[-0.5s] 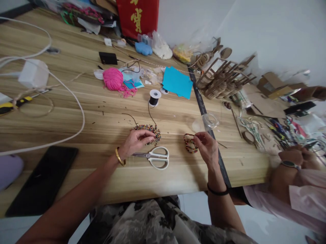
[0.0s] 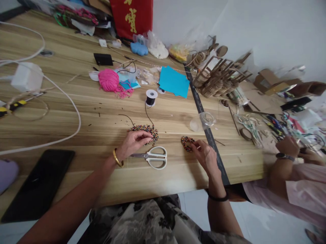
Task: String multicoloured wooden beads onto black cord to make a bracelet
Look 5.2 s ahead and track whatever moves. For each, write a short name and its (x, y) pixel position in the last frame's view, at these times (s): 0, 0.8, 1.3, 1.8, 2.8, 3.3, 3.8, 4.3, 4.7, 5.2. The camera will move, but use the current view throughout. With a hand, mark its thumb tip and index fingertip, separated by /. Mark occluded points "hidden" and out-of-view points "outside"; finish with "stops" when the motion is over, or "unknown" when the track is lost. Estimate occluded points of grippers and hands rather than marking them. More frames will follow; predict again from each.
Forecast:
left hand: (151, 140)/(152, 139) (148, 133)/(147, 133) (142, 133)/(142, 133) (138, 138)/(138, 135) (136, 134)/(133, 134) stops
right hand: (192, 145)/(193, 147) (161, 131)/(160, 132) (152, 135)/(151, 137) (152, 137)/(152, 139) (152, 138)/(151, 138) (186, 136)/(183, 135) (190, 138)/(186, 139) (198, 140)/(195, 141) (192, 140)/(190, 140) (193, 141)/(190, 140)

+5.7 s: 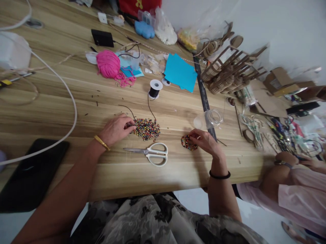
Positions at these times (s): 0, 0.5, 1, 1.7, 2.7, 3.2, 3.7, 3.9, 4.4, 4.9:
black cord: (151, 111) (151, 111) (151, 111) (151, 111) (152, 115) (150, 110) (149, 109) (149, 110) (146, 114) (159, 118)
left hand: (136, 127)/(133, 127) (136, 127)/(134, 127) (136, 127)/(133, 127) (136, 127)/(133, 127) (136, 128)/(136, 128) (133, 123)/(134, 124) (132, 122)/(135, 122) (132, 123)/(135, 122) (138, 121)/(140, 122) (137, 121)/(137, 124)
right hand: (191, 138)/(190, 137) (190, 138)/(189, 138) (198, 143)/(197, 145) (198, 139)/(196, 139) (158, 131)/(156, 131) (144, 125)/(142, 124) (140, 125)/(140, 124) (140, 124)/(141, 124) (144, 120)/(142, 121) (163, 124)/(163, 126)

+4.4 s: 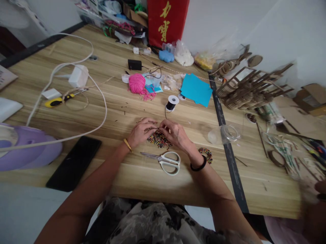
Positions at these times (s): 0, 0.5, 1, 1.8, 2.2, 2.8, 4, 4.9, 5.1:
black cord: (163, 123) (174, 128) (174, 130) (174, 134) (176, 128) (173, 132) (170, 124) (174, 125) (171, 123)
left hand: (156, 129)/(158, 130) (156, 129)/(156, 131) (157, 130)/(156, 132) (161, 137)/(159, 139) (163, 141)/(162, 142) (162, 139)/(160, 140) (162, 136)/(161, 138) (156, 125)/(158, 120) (157, 125)/(160, 120)
right hand: (161, 129)/(160, 129) (179, 134)/(178, 135) (180, 139)/(177, 139) (173, 123)/(173, 122) (181, 131)/(181, 133) (177, 143)/(175, 144) (162, 138)/(161, 136) (179, 129)/(179, 132) (175, 131)/(174, 133)

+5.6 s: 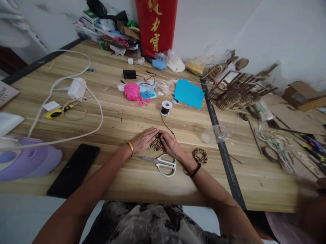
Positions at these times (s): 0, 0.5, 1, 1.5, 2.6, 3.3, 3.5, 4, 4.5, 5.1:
white-handled scissors: (161, 163) (161, 163) (161, 163) (161, 163) (167, 164) (159, 173) stops
left hand: (155, 138)/(160, 131) (155, 144)/(160, 135) (156, 144)/(160, 135) (148, 135)/(150, 127) (165, 167)/(166, 166) (166, 147)/(162, 150) (162, 138)/(158, 140) (151, 127)/(150, 130) (153, 127)/(151, 130) (158, 118)/(157, 114)
right hand: (162, 139)/(159, 140) (162, 143)/(157, 141) (162, 144)/(158, 143) (165, 140)/(162, 142) (170, 134)/(169, 135) (169, 137)/(168, 138) (168, 139)/(167, 141) (179, 131)/(178, 133) (183, 129)/(181, 131) (171, 133)/(168, 133)

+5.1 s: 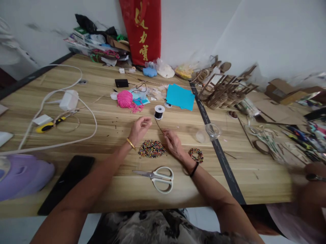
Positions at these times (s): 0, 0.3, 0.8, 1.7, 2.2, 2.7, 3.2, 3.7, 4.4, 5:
white spool of black cord: (159, 113) (159, 113) (155, 111) (156, 118) (156, 117) (155, 119) (159, 118) (162, 120) stops
black cord: (161, 129) (160, 127) (164, 130) (161, 125) (163, 126) (165, 128) (166, 128) (169, 132) (174, 136) (170, 134)
left hand: (151, 123)/(151, 119) (156, 118)/(155, 102) (159, 116)/(156, 103) (155, 123)/(157, 113) (156, 122)/(157, 114) (161, 119)/(161, 111) (165, 112)/(164, 105) (150, 124)/(150, 121) (151, 129)/(152, 128) (154, 141)/(156, 141)
right hand: (166, 136)/(163, 136) (162, 139)/(159, 139) (173, 143)/(169, 144) (163, 129)/(163, 129) (166, 131)/(164, 130) (169, 130)/(167, 131) (170, 131)/(168, 132) (173, 137)/(172, 139) (176, 133)/(173, 136) (167, 144)/(167, 141)

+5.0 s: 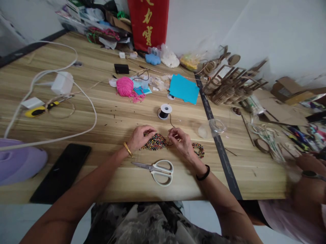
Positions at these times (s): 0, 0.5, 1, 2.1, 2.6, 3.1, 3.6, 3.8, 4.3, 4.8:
white-handled scissors: (157, 170) (157, 170) (157, 170) (157, 170) (157, 170) (157, 170) (157, 170) (157, 170) (160, 172) (158, 177)
black cord: (173, 127) (173, 127) (176, 136) (177, 145) (174, 130) (175, 132) (176, 133) (175, 133) (174, 130) (176, 131)
left hand: (156, 133)/(157, 133) (157, 137)/(160, 138) (164, 150)/(165, 150) (166, 146)/(162, 149) (164, 142)/(162, 145) (162, 140)/(159, 143) (160, 137)/(157, 141) (165, 151)/(163, 152) (164, 164)/(164, 164) (160, 166)/(161, 167)
right hand: (169, 137)/(169, 134) (168, 139)/(167, 139) (174, 160)/(173, 158) (174, 139)/(171, 139) (163, 147)/(165, 141) (169, 146)/(167, 146) (169, 149)/(168, 152) (166, 148)/(165, 149) (166, 141)/(166, 141) (160, 142)/(159, 142)

